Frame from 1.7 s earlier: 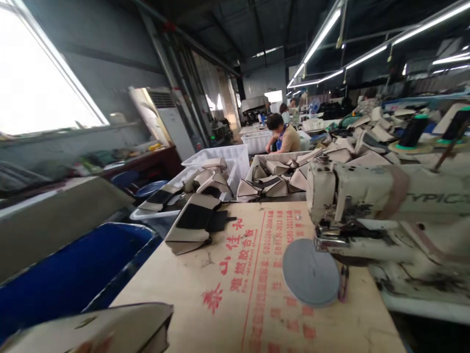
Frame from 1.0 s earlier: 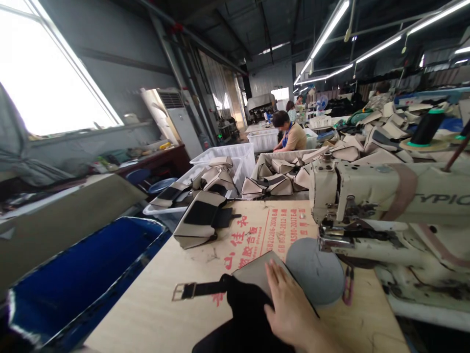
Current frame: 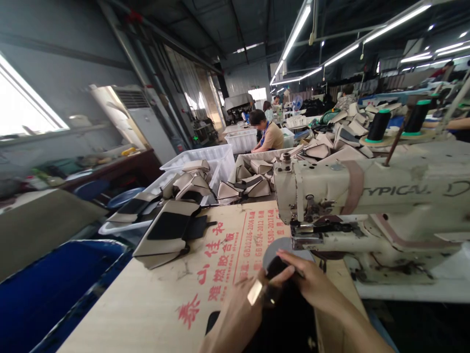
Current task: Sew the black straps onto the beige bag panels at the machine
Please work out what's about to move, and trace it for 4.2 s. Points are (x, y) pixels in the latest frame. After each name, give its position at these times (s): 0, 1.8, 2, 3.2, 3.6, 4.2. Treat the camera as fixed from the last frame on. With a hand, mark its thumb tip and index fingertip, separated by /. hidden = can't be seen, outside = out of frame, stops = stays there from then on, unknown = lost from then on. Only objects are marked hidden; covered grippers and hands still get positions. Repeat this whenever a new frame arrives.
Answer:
beige and black bag panel with buckle strap: (281, 316) (271, 298) (272, 307) (276, 321) (255, 316) (266, 316)
left hand: (261, 289)/(282, 269) (293, 255)/(292, 249) (279, 239)/(279, 243) (282, 260)/(281, 269) (292, 293)/(292, 296) (282, 265)/(290, 264)
right hand: (296, 275)/(280, 256) (302, 307)/(287, 283) (305, 307)/(291, 282) (300, 266)/(290, 254) (300, 266)/(290, 255) (301, 272)/(291, 262)

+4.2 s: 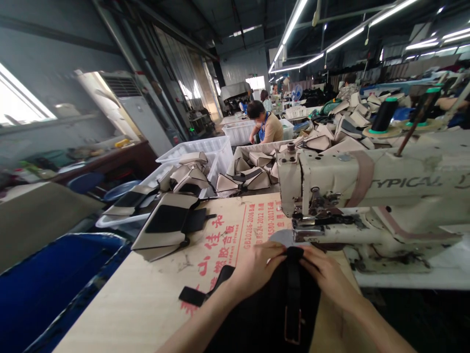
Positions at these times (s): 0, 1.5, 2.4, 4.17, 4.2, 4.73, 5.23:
beige and black bag panel with buckle strap: (268, 309) (275, 297) (273, 304) (259, 251) (258, 251) (252, 239) (246, 247)
right hand: (303, 265)/(292, 254) (301, 259)/(299, 262) (295, 253)/(292, 257) (296, 231)/(287, 233) (296, 230)/(287, 233) (296, 231)/(289, 234) (296, 235)/(290, 234)

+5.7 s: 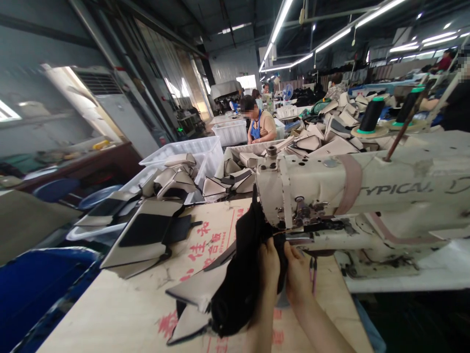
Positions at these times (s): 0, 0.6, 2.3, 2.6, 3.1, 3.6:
beige and black bag panel with buckle strap: (235, 277) (237, 275) (232, 263) (231, 263) (231, 266) (231, 254)
right hand: (286, 245)/(279, 243) (286, 243)/(279, 244) (358, 244)/(360, 237) unknown

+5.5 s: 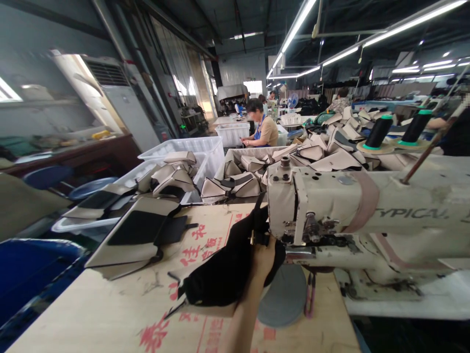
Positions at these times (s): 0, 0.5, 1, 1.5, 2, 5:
beige and black bag panel with buckle strap: hidden (172, 294) (160, 315) outside (189, 289) (285, 335)

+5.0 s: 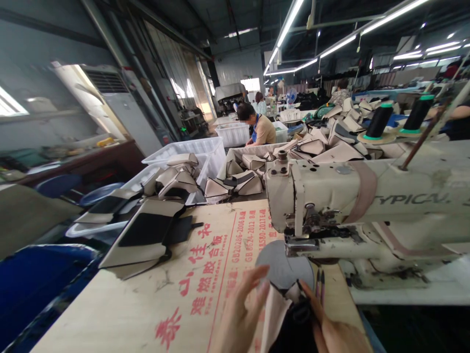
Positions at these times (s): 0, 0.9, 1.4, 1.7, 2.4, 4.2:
beige and black bag panel with buckle strap: (290, 324) (283, 352) (287, 348) (288, 349) (288, 342) (261, 303)
left hand: (268, 292)/(267, 268) (272, 303)/(285, 297) (277, 305)/(284, 292) (274, 305)/(292, 287) (283, 284)/(291, 286) unknown
right hand: (316, 324)/(302, 286) (304, 306)/(289, 290) (302, 306)/(300, 314) (302, 303)/(302, 313) (304, 293)/(287, 282) (290, 250)/(284, 248)

